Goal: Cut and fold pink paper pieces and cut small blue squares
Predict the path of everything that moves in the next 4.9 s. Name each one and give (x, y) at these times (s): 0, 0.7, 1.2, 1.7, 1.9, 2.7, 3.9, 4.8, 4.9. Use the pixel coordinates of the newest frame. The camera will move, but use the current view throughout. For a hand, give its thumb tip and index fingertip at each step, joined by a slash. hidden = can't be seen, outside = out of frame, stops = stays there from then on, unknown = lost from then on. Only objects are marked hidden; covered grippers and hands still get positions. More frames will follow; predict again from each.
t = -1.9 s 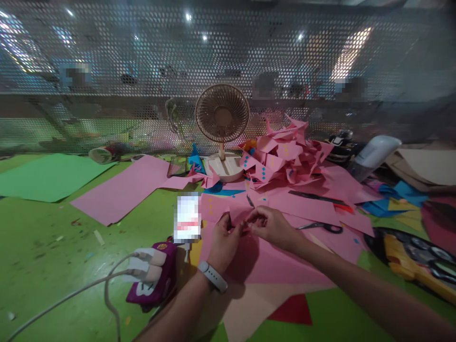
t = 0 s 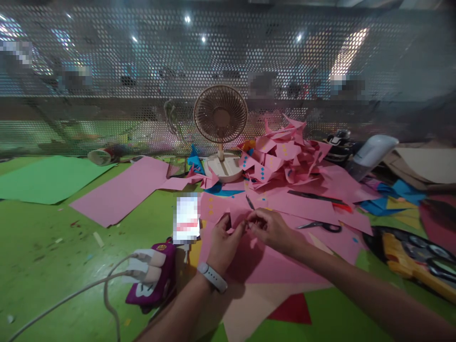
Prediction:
small folded pink paper piece: (239, 219) (241, 219) (238, 220) (239, 220) (238, 221) (249, 223) stops
left hand: (245, 223)/(240, 227) (248, 222)/(244, 222) (246, 222)/(242, 225) (246, 221)/(242, 227) (247, 221)/(245, 222) (256, 229)/(257, 231) (251, 224)/(253, 233) (249, 224)/(249, 238) (249, 223)/(248, 237)
right hand: (251, 227)/(248, 225) (252, 223)/(251, 223) (253, 225)/(249, 222) (251, 225)/(249, 222) (252, 222)/(249, 222) (256, 220)/(254, 224) (256, 225)/(254, 227) (250, 217)/(252, 223) (252, 215)/(255, 224)

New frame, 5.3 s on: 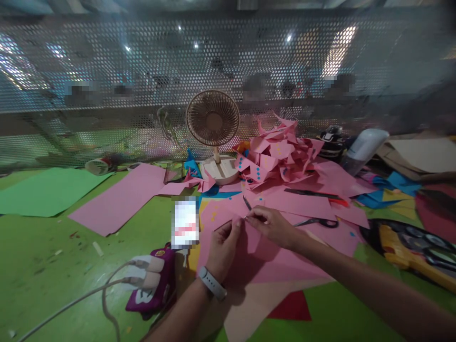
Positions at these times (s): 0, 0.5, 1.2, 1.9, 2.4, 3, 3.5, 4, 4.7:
yellow paper strip: hidden hidden hidden hidden (269, 207) (265, 208) (272, 243) (266, 229) (267, 237)
small folded pink paper piece: (242, 223) (238, 224) (233, 222) (248, 228) stops
left hand: (242, 222)/(245, 233) (235, 217)/(240, 224) (243, 223)/(245, 229) (252, 233)/(248, 244) (257, 236)/(251, 248) (261, 240)/(255, 250) (261, 236)/(260, 240) (252, 228)/(251, 236) (253, 229)/(251, 238)
right hand: (247, 219)/(245, 224) (246, 217)/(250, 223) (250, 204)/(255, 209) (250, 200)/(248, 198) (285, 200)/(282, 200) (268, 209)/(268, 206) (265, 244)/(268, 235) (304, 243)/(298, 241) (326, 231)/(316, 227)

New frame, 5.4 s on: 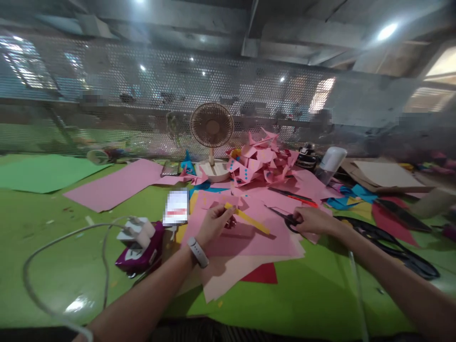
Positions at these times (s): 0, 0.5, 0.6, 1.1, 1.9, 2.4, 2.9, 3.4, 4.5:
black-handled scissors: (286, 219) (281, 209) (277, 197) (264, 207) (266, 208) (262, 213) (263, 217) (260, 228) (260, 224)
yellow paper strip: (248, 219) (258, 233) (257, 232) (247, 218) (241, 211) (236, 213) (222, 197) stops
left hand: (237, 208)/(235, 216) (242, 215)/(243, 223) (242, 214)/(244, 223) (240, 207)/(240, 219) (244, 210)/(244, 214) (249, 218)/(251, 221) (234, 201)/(236, 205) (234, 204)/(232, 207) (232, 202)/(232, 207)
right hand: (296, 227)/(297, 222) (287, 214)/(284, 212) (278, 212)/(276, 207) (259, 230)/(264, 218) (260, 228)/(262, 216) (256, 233)/(259, 220) (266, 229)/(270, 234) (261, 242)/(267, 242) (261, 241)/(268, 238)

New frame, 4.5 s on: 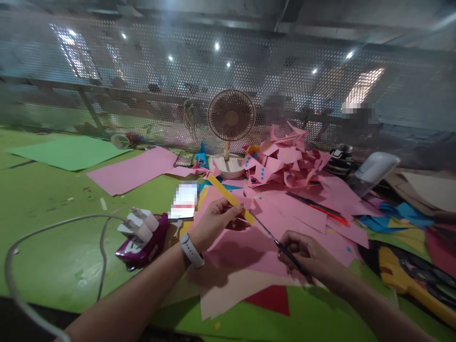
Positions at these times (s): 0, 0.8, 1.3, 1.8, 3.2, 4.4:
black-handled scissors: (279, 244) (286, 232) (279, 243) (277, 246) stops
yellow paper strip: (231, 199) (216, 181) (232, 193) (236, 199) (236, 199) (232, 197)
left hand: (245, 205)/(243, 211) (219, 180)/(223, 186) (240, 197)/(241, 202) (243, 202)/(243, 210) (242, 202)/(242, 212) (235, 196)/(238, 207)
right hand: (275, 259)/(283, 255) (285, 240)/(288, 243) (277, 257)/(283, 254) (275, 257)/(281, 257) (273, 261)/(282, 260) (273, 261)/(284, 261)

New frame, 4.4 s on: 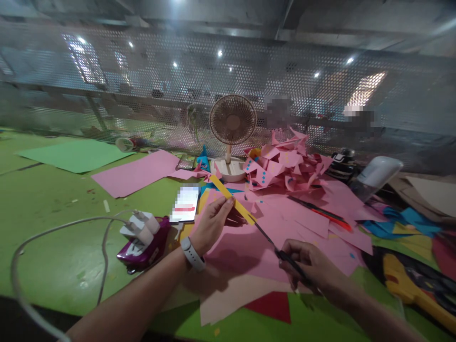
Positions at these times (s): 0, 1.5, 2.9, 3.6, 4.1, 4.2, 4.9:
yellow paper strip: (233, 200) (244, 212) (240, 208) (251, 221) (251, 221) (250, 221) (255, 229)
left hand: (235, 199)/(238, 210) (246, 210)/(250, 223) (237, 203)/(239, 212) (242, 207)/(245, 219) (241, 207)/(243, 218) (239, 205)/(240, 215) (242, 208)/(244, 220)

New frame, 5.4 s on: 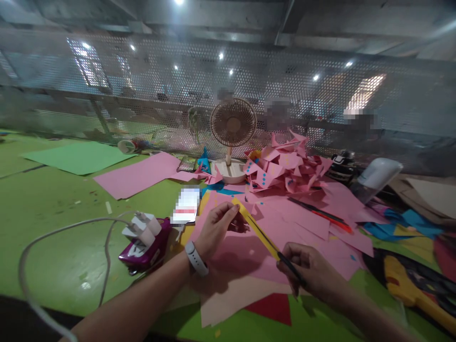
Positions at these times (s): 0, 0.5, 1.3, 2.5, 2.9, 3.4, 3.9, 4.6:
black-handled scissors: (279, 255) (280, 255) (280, 254) (280, 256) (280, 256) (278, 255) (278, 255) (287, 245)
yellow paper strip: (256, 229) (258, 231) (258, 229) (262, 236) (265, 243) (271, 253) (271, 254) (258, 235)
left hand: (240, 206)/(241, 218) (243, 211)/(245, 221) (244, 212)/(246, 223) (249, 219)/(251, 231) (252, 222)/(253, 233) (254, 225)/(256, 237) (254, 225)/(255, 237) (260, 234)/(259, 239)
right hand: (275, 267)/(285, 270) (273, 265)/(283, 270) (273, 265)/(284, 270) (274, 268)/(282, 271) (274, 268)/(284, 273) (274, 270)/(284, 271) (273, 267)/(284, 271) (276, 268)/(279, 256)

